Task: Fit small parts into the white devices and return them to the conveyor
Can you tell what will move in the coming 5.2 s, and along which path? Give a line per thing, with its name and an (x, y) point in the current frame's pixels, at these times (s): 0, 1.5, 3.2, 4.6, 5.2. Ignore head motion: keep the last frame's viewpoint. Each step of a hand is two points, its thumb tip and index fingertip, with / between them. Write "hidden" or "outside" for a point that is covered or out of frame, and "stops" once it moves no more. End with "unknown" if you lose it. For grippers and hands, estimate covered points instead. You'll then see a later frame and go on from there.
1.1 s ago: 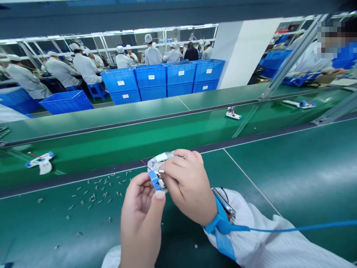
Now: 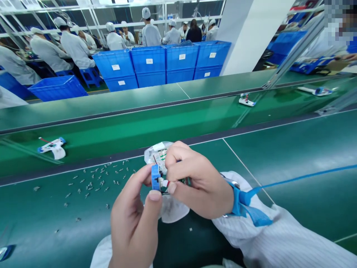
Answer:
white device shell with blue ends: (169, 195) (175, 200) (249, 95) stops
white device shell with blue ends: (54, 147) (54, 147) (102, 130) (239, 163) (176, 164)
left hand: (156, 183)/(155, 165) (177, 205)/(166, 178) (118, 132)/(114, 130) (178, 183)/(183, 164) (160, 166)/(143, 152)
right hand: (164, 180)/(178, 195) (182, 195)/(211, 204) (172, 155)/(166, 144) (235, 213)/(219, 144) (183, 136)/(177, 119)

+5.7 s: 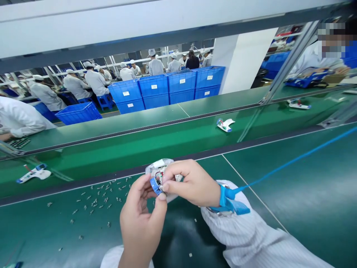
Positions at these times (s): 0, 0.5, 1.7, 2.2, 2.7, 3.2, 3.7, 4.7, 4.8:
white device shell with blue ends: (163, 182) (164, 197) (164, 179) (154, 176) (165, 194) (169, 204) (170, 206) (160, 200) (157, 198)
left hand: (159, 190)/(151, 175) (154, 203)/(143, 186) (165, 181)/(157, 173) (148, 181)/(137, 171) (151, 190)/(147, 173) (158, 200)/(160, 181) (163, 205)/(168, 181) (157, 200)/(153, 187) (157, 198)/(151, 185)

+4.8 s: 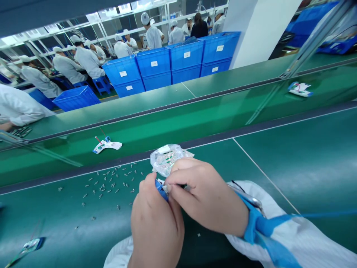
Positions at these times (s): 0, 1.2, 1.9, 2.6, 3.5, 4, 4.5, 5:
white device shell with blue ends: (165, 189) (192, 115) (242, 103) stops
white device shell with blue ends: (107, 145) (107, 145) (142, 152) (196, 163) (183, 183) (194, 217) (186, 212) (176, 199)
left hand: (165, 188)/(157, 174) (174, 185)/(168, 164) unknown
right hand: (174, 183)/(179, 200) (213, 115)/(214, 103) (187, 150)/(180, 145) (208, 128)/(165, 144) (188, 152)/(163, 153) (172, 186)/(174, 192) (175, 170)/(182, 180) (171, 168)/(162, 168)

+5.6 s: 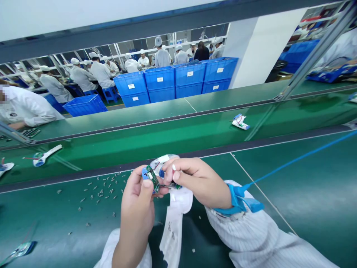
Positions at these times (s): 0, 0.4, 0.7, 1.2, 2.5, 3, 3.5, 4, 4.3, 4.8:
white device shell with blue ends: (175, 201) (174, 204) (182, 205) (190, 208) (175, 205) (172, 208) (163, 188) (160, 191) (163, 190) (191, 126)
left hand: (153, 174)/(153, 171) (162, 187)/(160, 172) (164, 196)/(165, 176) (168, 196)/(169, 178) (167, 207)/(162, 184) (169, 208)/(163, 185) (160, 193)/(152, 174) (157, 201)/(150, 179) (162, 192)/(157, 173) (161, 189)/(152, 167)
right hand: (168, 173)/(170, 187) (170, 184)/(178, 204) (177, 188)/(182, 206) (181, 192)/(187, 211) (181, 197)/(198, 201) (180, 198)/(198, 202) (165, 186)/(162, 198) (169, 192)/(168, 209) (168, 188)/(166, 199) (203, 133)/(207, 124)

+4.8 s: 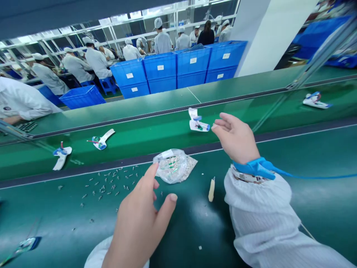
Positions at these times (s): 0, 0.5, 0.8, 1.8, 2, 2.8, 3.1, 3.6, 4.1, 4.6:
white device shell with blue ends: (103, 140) (103, 140) (110, 138) (167, 174) (159, 196) (174, 239) (181, 214) (180, 201) (164, 186) (155, 182)
left hand: (166, 189)/(156, 164) (135, 161)/(132, 157) (121, 146)/(117, 143) (141, 187)/(142, 193) (108, 218)/(109, 202) (140, 193)/(147, 177) (167, 185)/(161, 173) (166, 179)/(161, 177) (156, 172)/(152, 170) (148, 168)/(149, 172)
right hand: (211, 126)/(215, 116) (192, 155)/(187, 152) (189, 156)/(185, 155) (174, 180)/(171, 165) (181, 181)/(172, 177) (181, 198)/(161, 191) (176, 173)/(171, 178) (176, 160)/(172, 164) (164, 176)/(159, 184) (164, 174)/(162, 181)

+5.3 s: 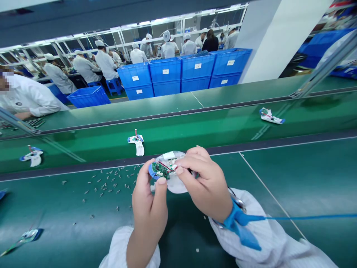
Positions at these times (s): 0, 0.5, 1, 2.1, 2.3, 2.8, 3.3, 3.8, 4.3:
white device shell with blue ends: (170, 174) (186, 192) (187, 200) (183, 196) (189, 163) (222, 116) stops
white device shell with blue ends: (137, 142) (137, 142) (137, 142) (137, 142) (137, 142) (176, 137) (172, 142) (177, 206) (175, 213)
left hand: (160, 174)/(155, 160) (169, 186)/(168, 165) (172, 189)/(174, 167) (181, 198)/(172, 170) (178, 193)/(166, 164) (176, 198)/(177, 179) (144, 168)/(143, 161) (175, 200)/(171, 210) (165, 191)/(173, 196)
right hand: (179, 165)/(174, 174) (183, 177)/(192, 196) (185, 179)/(193, 198) (182, 185)/(189, 202) (203, 140)/(201, 150) (184, 139)/(187, 137) (187, 145)/(187, 139) (195, 177)/(191, 181) (189, 195)/(176, 183)

